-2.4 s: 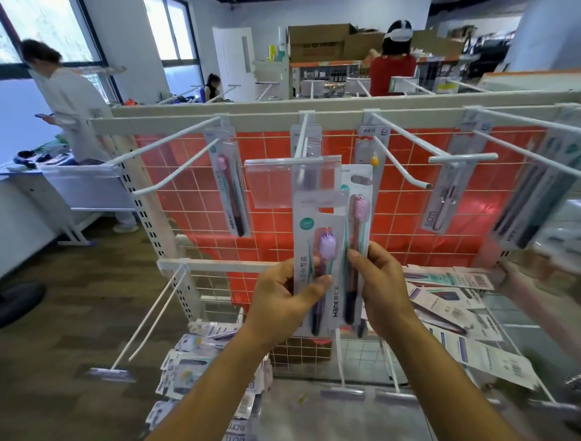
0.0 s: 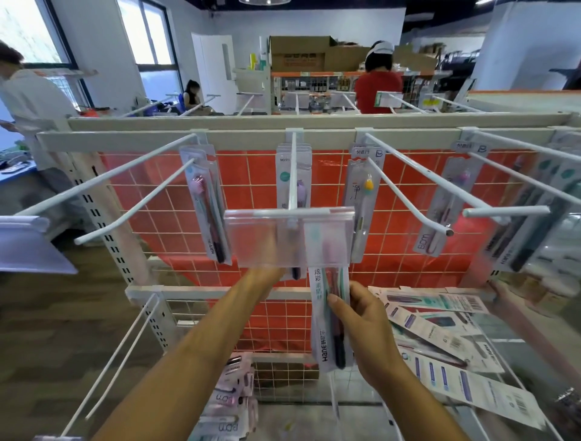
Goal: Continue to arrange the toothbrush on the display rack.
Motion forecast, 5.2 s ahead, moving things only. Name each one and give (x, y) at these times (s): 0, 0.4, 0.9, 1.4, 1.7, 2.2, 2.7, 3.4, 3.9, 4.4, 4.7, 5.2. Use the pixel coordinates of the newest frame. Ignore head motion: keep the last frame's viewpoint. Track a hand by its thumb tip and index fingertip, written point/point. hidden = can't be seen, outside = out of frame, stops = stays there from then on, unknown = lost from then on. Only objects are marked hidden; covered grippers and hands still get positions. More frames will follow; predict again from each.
pink toothbrush in Hane pack: (330, 296) (301, 307) (249, 299) (207, 290) (166, 297) (116, 308) (119, 308) hidden hidden (205, 212) stops
left hand: (299, 252)/(298, 252) (277, 269)/(270, 260) (241, 264)/(254, 271) (196, 264)/(209, 265) (147, 267)/(166, 269) (88, 274)/(119, 279) (99, 276)/(125, 287) unknown
right hand: (329, 294)/(322, 293) (300, 306)/(292, 302) (261, 294)/(246, 298) (219, 290)/(206, 297) (180, 309)/(170, 312) (132, 324)/(128, 325) (134, 321)/(127, 329) (205, 299)/(200, 295) (229, 298)/(225, 292) (242, 307)/(239, 303) (265, 325)/(266, 315) (323, 340)/(321, 320)

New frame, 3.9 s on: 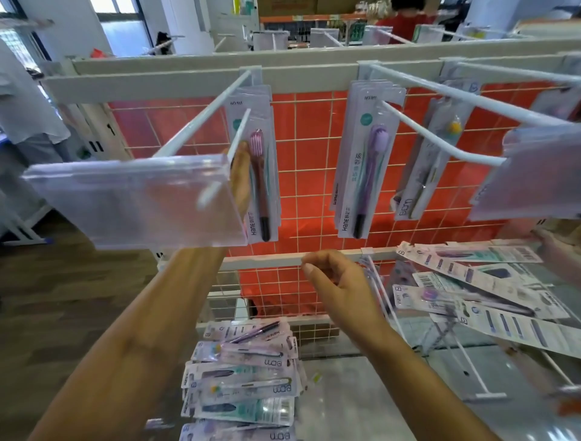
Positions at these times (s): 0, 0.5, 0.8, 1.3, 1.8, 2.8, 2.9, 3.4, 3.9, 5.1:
white and red toothbrush in BDM pack: (519, 327) (519, 327) (519, 327) (519, 327) (519, 327) (524, 327) (503, 323) (469, 298) (423, 288) (418, 289)
white and red toothbrush in BDM pack: (468, 275) (468, 275) (468, 275) (468, 275) (468, 275) (468, 275) (468, 275) (468, 275) (464, 270) (466, 252)
right hand: (305, 265)/(299, 260) (318, 274)/(313, 269) (340, 291)/(335, 280) (399, 301)/(391, 281) (471, 323)/(461, 282) (487, 316)/(473, 287) (478, 308)/(469, 287) (495, 243)/(469, 252) (467, 242)/(454, 247) (503, 249)/(487, 249)

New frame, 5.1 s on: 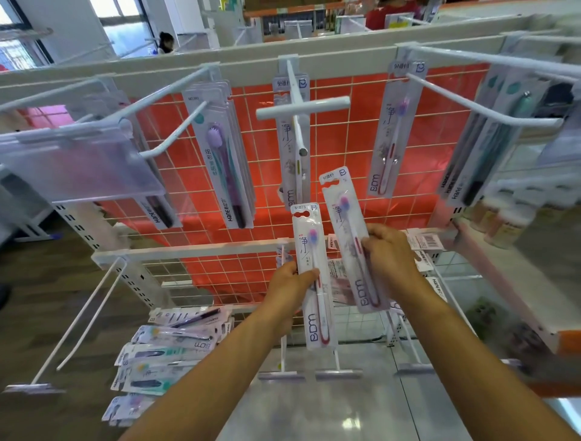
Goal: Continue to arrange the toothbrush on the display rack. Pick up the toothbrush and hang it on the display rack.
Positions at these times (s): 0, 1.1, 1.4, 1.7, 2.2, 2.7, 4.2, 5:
white and red toothbrush in BDM pack: (313, 275) (292, 268) (282, 277) (290, 277) (322, 265) (350, 260) (322, 254) (284, 279)
white and red toothbrush in BDM pack: (352, 240) (324, 263) (314, 272) (325, 274) (363, 263) (397, 260) (363, 253) (319, 294)
left hand: (317, 271)/(322, 264) (314, 267)/(303, 254) (306, 277)/(294, 263) (315, 278)/(300, 264) (352, 271)/(336, 252) (386, 268)/(371, 252) (351, 263)/(332, 245) (298, 296)/(288, 280)
right hand: (363, 236)/(349, 236) (330, 258)/(318, 251) (315, 271)/(309, 258) (322, 278)/(322, 258) (371, 258)/(359, 253) (405, 255)/(393, 251) (356, 252)/(357, 239) (320, 283)/(316, 272)

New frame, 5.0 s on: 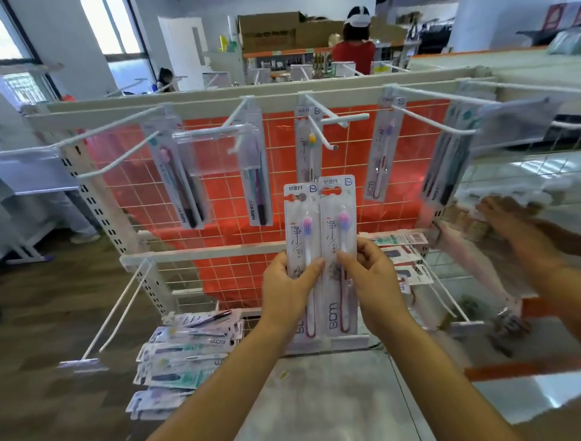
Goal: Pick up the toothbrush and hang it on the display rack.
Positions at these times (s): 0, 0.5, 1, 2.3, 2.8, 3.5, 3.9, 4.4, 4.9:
white and red toothbrush in BDM pack: (304, 259) (355, 242) (384, 223) (382, 218) (375, 219) (371, 215) (379, 208) (432, 187) (458, 182)
white and red toothbrush in BDM pack: (339, 256) (402, 239) (458, 209) (472, 173) (425, 160) (397, 150) (431, 135) stops
left hand: (322, 260)/(314, 249) (375, 246)/(363, 230) (402, 224)/(392, 212) (397, 215)/(391, 209) (390, 217)/(382, 209) (372, 207)/(377, 209) (381, 203)/(386, 203) (397, 191)/(404, 207) (390, 208)/(404, 217)
right hand: (339, 249)/(335, 243) (387, 231)/(384, 226) (425, 213)/(429, 206) (437, 188)/(434, 196) (404, 165)/(398, 173) (392, 164)/(393, 177) (388, 205)/(378, 200) (447, 190)/(429, 194) (465, 176)/(457, 181)

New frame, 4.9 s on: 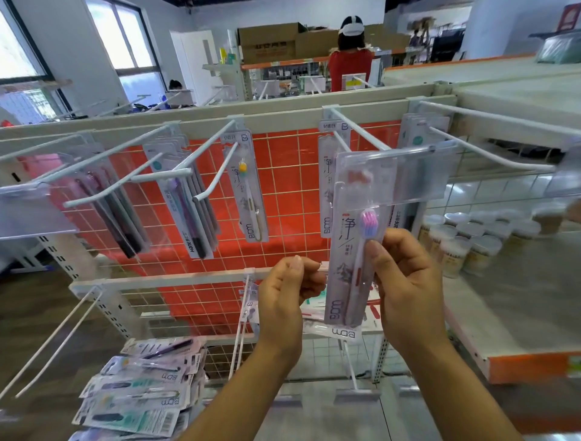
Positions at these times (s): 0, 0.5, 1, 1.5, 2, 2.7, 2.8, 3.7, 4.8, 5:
white and red toothbrush in BDM pack: (356, 241) (359, 230) (357, 227) (338, 183) (333, 182) stops
white and red toothbrush in BDM pack: (313, 326) (313, 326) (313, 326) (313, 326) (313, 326) (302, 309) (301, 310) (311, 307) (306, 284) (303, 287)
blue toothbrush in Hane pack: (349, 300) (349, 300) (349, 300) (349, 300) (349, 300) (349, 300) (349, 300) hidden (332, 340) (327, 339)
left hand: (299, 259)/(320, 269) (304, 261)/(324, 267) (308, 258)/(327, 264) (293, 267)/(305, 272) (296, 288)/(302, 290) (302, 320)/(303, 333) (302, 325)/(303, 338) (303, 318)/(304, 314) (336, 340)/(309, 296) (329, 337)/(294, 305)
right hand: (365, 234)/(357, 239) (382, 235)/(373, 237) (364, 222)/(359, 233) (345, 170)/(345, 183) (349, 214)/(350, 221) (299, 319)/(302, 303) (301, 323)/(302, 301) (303, 301)/(298, 292) (311, 299)/(300, 286) (316, 293)/(302, 285)

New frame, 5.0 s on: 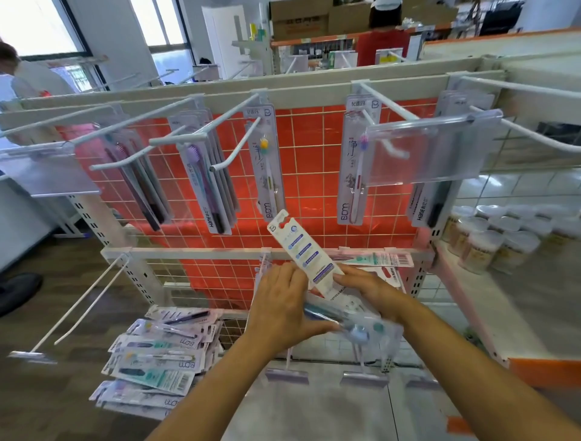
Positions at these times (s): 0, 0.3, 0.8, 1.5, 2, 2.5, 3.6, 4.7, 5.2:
white and red toothbrush in BDM pack: (316, 266) (334, 254) (326, 257) (316, 266) (334, 257) (357, 256) (288, 268) (128, 278) (119, 283)
blue toothbrush in Hane pack: (336, 318) (330, 308) (288, 283) (288, 278) (301, 268) (321, 262) (247, 272) (79, 282) (72, 283)
left hand: (340, 320)/(307, 286) (326, 312)/(311, 312) (283, 256)/(290, 255) (309, 265)/(296, 253) (315, 252)/(312, 243) (330, 252)/(328, 237) (272, 253)/(276, 240) (177, 272)/(170, 256) (178, 271)/(170, 257)
right hand: (330, 276)/(317, 267) (342, 249)/(321, 258) (322, 274)/(319, 261) (321, 268)/(312, 261) (330, 250)/(321, 242) (347, 251)/(341, 240) (298, 257)/(296, 248) (192, 268)/(190, 257) (194, 268)/(188, 258)

